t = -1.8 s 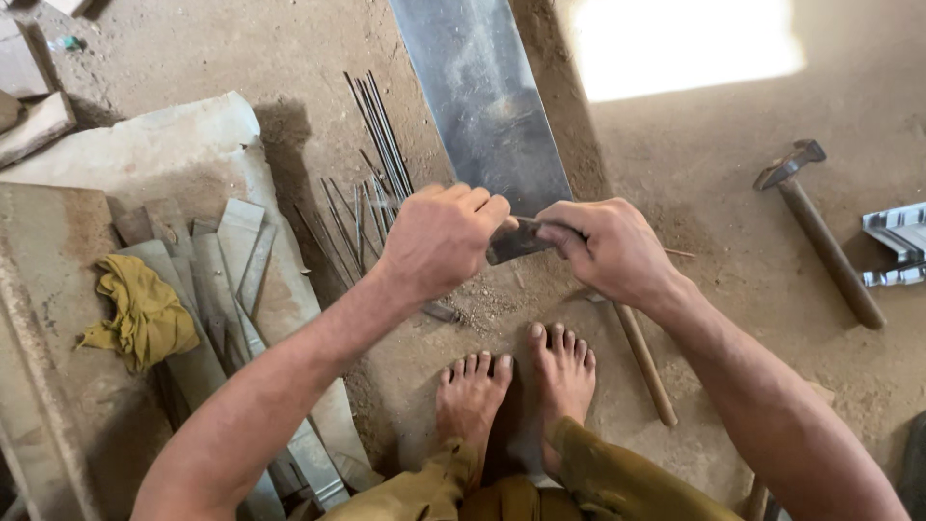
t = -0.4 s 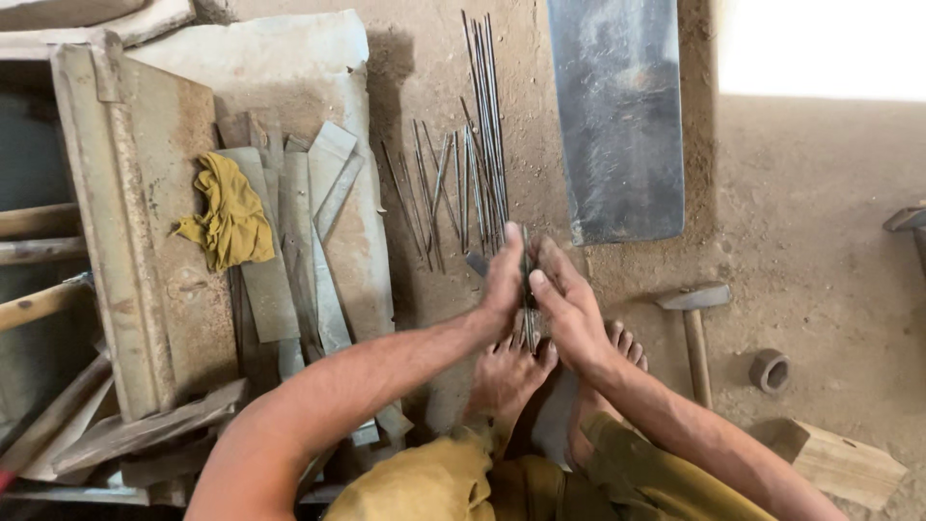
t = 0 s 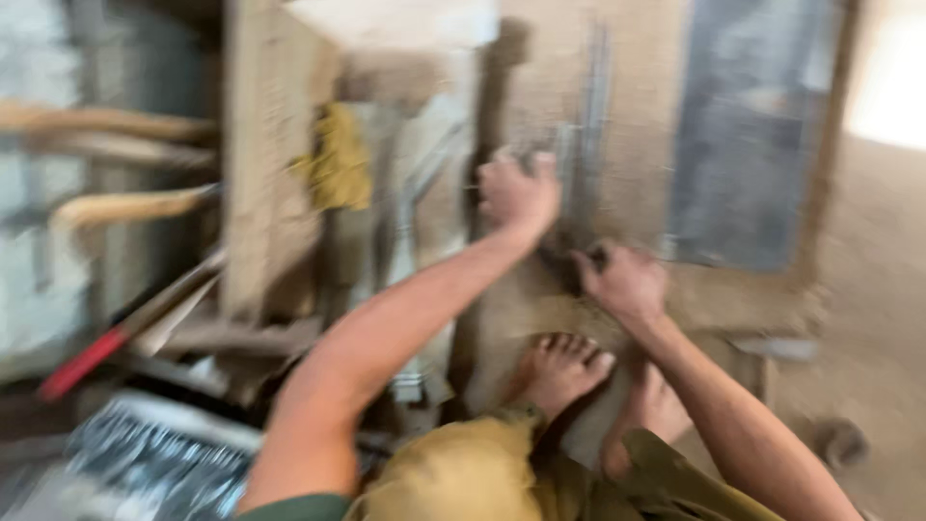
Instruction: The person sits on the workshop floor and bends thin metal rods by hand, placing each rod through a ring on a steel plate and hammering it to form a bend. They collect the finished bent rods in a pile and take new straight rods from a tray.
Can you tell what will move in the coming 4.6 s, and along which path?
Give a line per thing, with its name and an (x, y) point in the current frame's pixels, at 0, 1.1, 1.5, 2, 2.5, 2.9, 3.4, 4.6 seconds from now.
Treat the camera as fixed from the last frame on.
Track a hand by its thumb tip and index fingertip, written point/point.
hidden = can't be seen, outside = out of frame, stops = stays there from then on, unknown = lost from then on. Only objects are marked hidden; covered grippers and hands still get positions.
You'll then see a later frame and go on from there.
short steel chisel: (557, 263) (557, 263) (557, 263) (557, 263) (557, 263) (557, 263) (557, 263) (809, 48)
bunch of thin metal rods: (521, 166) (547, 154) (518, 172) hidden hidden hidden hidden hidden
bunch of thin metal rods: (595, 123) (595, 123) (601, 131) (636, 169) (700, 179) (815, 151) (826, 66) (835, 69)
left hand: (545, 156)/(504, 151) (560, 180)/(589, 154) (536, 172)/(546, 153) (581, 133)/(578, 123) (706, 82)/(726, 73) (857, 51)/(845, 64) (647, 243)/(632, 218) (806, 82)/(819, 63)
right hand: (574, 253)/(591, 252) (577, 251)/(595, 247) (577, 250)/(597, 247) (607, 267)/(605, 266) (655, 287)/(649, 287) (721, 264)/(743, 233) (711, 286)/(722, 248) (742, 329)/(792, 303)

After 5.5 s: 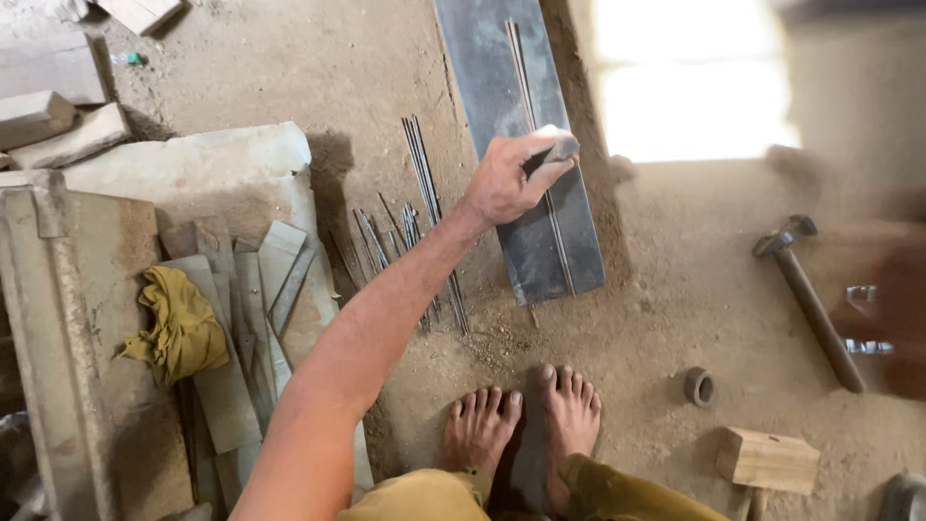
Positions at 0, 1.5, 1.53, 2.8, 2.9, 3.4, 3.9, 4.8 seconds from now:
small wooden-handled hammer: (631, 364) (631, 364) (631, 364) (631, 364) (631, 364) (633, 358) (777, 265) (703, 319)
short steel chisel: (557, 151) hidden hidden hidden hidden (465, 338) stops
bunch of thin metal rods: (540, 159) (651, 228) (636, 243) (490, 311) (471, 323) (365, 256) (350, 268) (350, 268)
left hand: (567, 163)/(574, 146) (522, 338)/(519, 331) (537, 324)/(542, 313) (503, 304)/(505, 330) (479, 294)/(497, 320) (399, 251)/(352, 240) (454, 281)/(440, 267) (445, 229)/(432, 226)
right hand: (744, 252)/(719, 273) (653, 224)/(642, 239) (644, 249)/(635, 266) (597, 324)/(581, 309) (576, 326)/(562, 303) (630, 380)/(648, 358) (722, 259)/(715, 246) (675, 344)/(684, 358)

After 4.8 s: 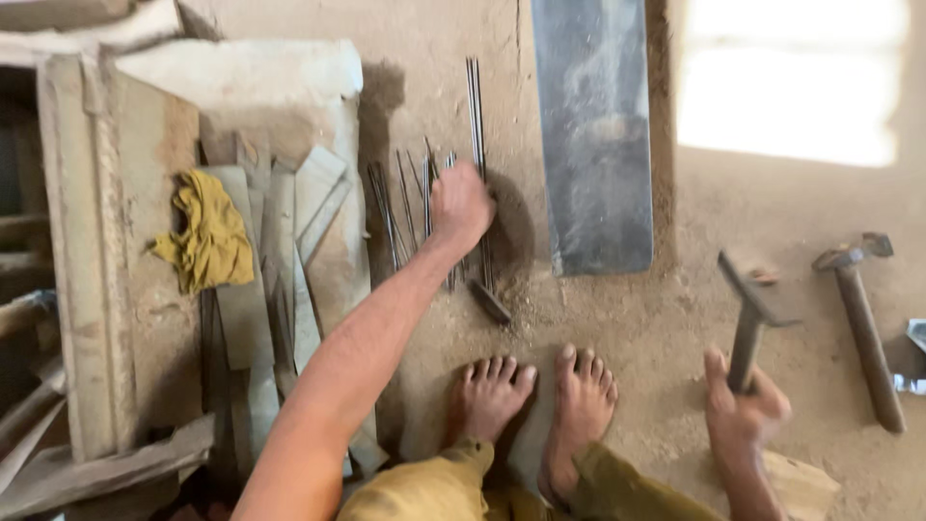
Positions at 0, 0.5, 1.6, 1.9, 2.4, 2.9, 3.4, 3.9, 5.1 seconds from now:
small wooden-handled hammer: (750, 326) (736, 329) (736, 329) (736, 329) (736, 329) (736, 329) (788, 293) hidden (701, 359)
short steel chisel: (489, 301) (489, 301) (489, 301) (516, 288) (571, 262) (620, 82) (629, 104) (630, 109) hidden
bunch of thin metal rods: (477, 166) (459, 154) (631, 105) (635, 109) (632, 108) (628, 118) (628, 118) (628, 118) (722, 175)
left hand: (486, 189)/(473, 184) (469, 182)/(456, 169) (555, 214)/(523, 208) (480, 331)/(494, 315) (569, 247)/(586, 249) (629, 102)/(634, 87) (641, 120)/(648, 103) (642, 128)/(652, 108) (515, 348)/(514, 343)
right hand: (710, 348)/(717, 364) (562, 324)/(568, 301) (595, 285)/(599, 247) (592, 286)/(600, 249) (594, 281)/(604, 244) (627, 299)/(655, 257) (771, 332)/(760, 336) (899, 194)/(853, 199) (695, 180)/(688, 189)

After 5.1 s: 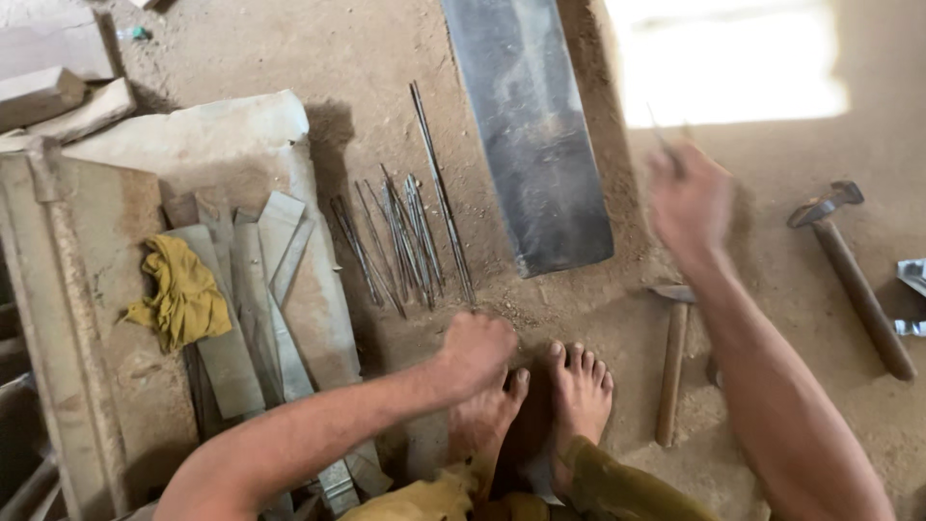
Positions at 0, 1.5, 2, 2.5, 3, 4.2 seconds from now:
bunch of thin metal rods: (668, 152) (468, 279) (370, 225) (376, 230) (378, 229) hidden
bunch of thin metal rods: (441, 192) (441, 192) (441, 192) (452, 175) (464, 180) (554, 140)
left hand: (504, 353)/(503, 348) (470, 259)/(488, 272) (389, 211)/(366, 212) (405, 197)/(395, 189) (425, 198)/(425, 194) (545, 127)/(507, 114)
right hand: (644, 160)/(641, 170) (543, 320)/(530, 301) (457, 279)/(478, 272) (464, 265)/(483, 264) (489, 271)/(490, 269) (568, 275)/(567, 231)

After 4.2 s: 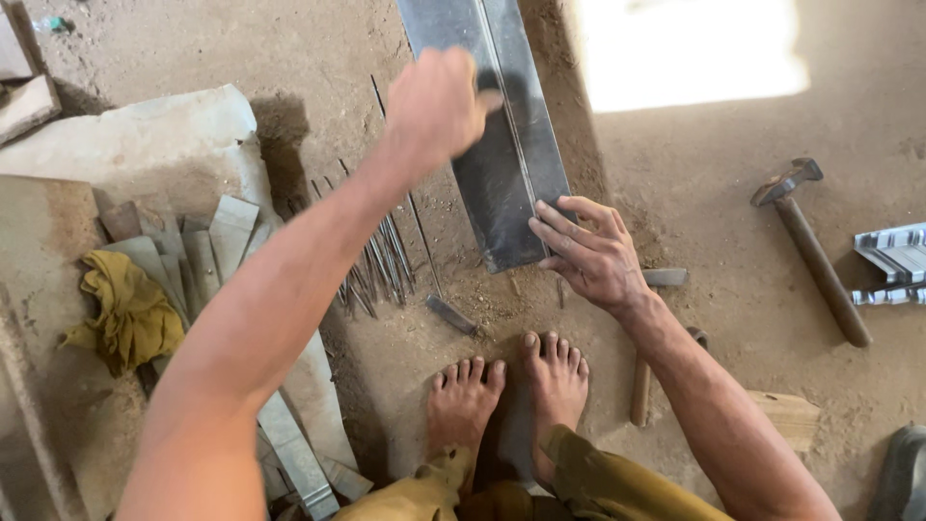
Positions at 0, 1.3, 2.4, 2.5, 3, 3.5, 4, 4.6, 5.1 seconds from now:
small wooden-handled hammer: (644, 347) (644, 347) (644, 347) (644, 347) (644, 347) (645, 327) (685, 125) (588, 137) (645, 395)
short steel chisel: (453, 316) (502, 65) (494, 52) (493, 48) (502, 70) (517, 82) (520, 96) (521, 120) (486, 88)
bunch of thin metal rods: (512, 130) (514, 138) (514, 134) (513, 135) (516, 135) (496, 106) stops
left hand: (506, 115)/(466, 102) (516, 78)/(522, 55) (508, 59)/(516, 35) (506, 64)/(512, 38) (518, 92)/(524, 73) (529, 101)/(534, 85) (537, 113)/(539, 87) (541, 117)/(549, 100) (515, 112)/(519, 94)
right hand: (537, 265)/(533, 221) (535, 269)/(534, 227) (535, 272)/(535, 228) (535, 273)/(535, 229) (536, 274)/(536, 232) (630, 340)/(669, 317) (660, 201)/(650, 202) (641, 242)/(653, 263) (621, 251)/(641, 219)

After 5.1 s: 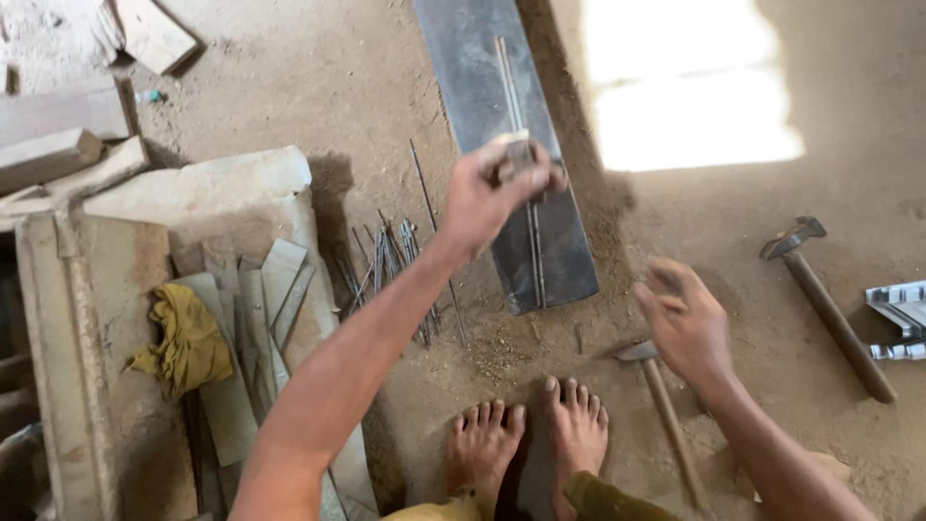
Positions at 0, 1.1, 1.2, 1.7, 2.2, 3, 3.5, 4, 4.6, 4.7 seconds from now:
short steel chisel: (517, 156) (530, 361) (532, 361) (542, 362) stops
bunch of thin metal rods: (522, 174) (539, 320) (547, 330) (577, 306) (568, 358) (442, 335) (411, 262) (418, 267) hidden hidden
single long metal rod: (437, 239) (437, 239) (437, 239) (437, 239) (437, 239) (437, 239) (437, 239) (445, 233) (539, 208) (542, 210)
left hand: (540, 175)/(543, 160) (519, 391)/(525, 362) (544, 386)/(548, 374) (552, 312)/(524, 321) (551, 360)/(529, 366) (402, 310)/(449, 317) (412, 268)/(406, 255) (439, 252)/(436, 251) (553, 195)/(515, 203) (541, 250)/(503, 259)
right hand: (639, 300)/(657, 271) (584, 350)/(579, 337) (583, 353)/(581, 340) (613, 292)/(605, 298) (601, 377)/(586, 348) (471, 354)/(471, 333) (464, 332)/(477, 324) (473, 345)/(480, 339) (562, 314)/(556, 292) (564, 315)/(559, 292)

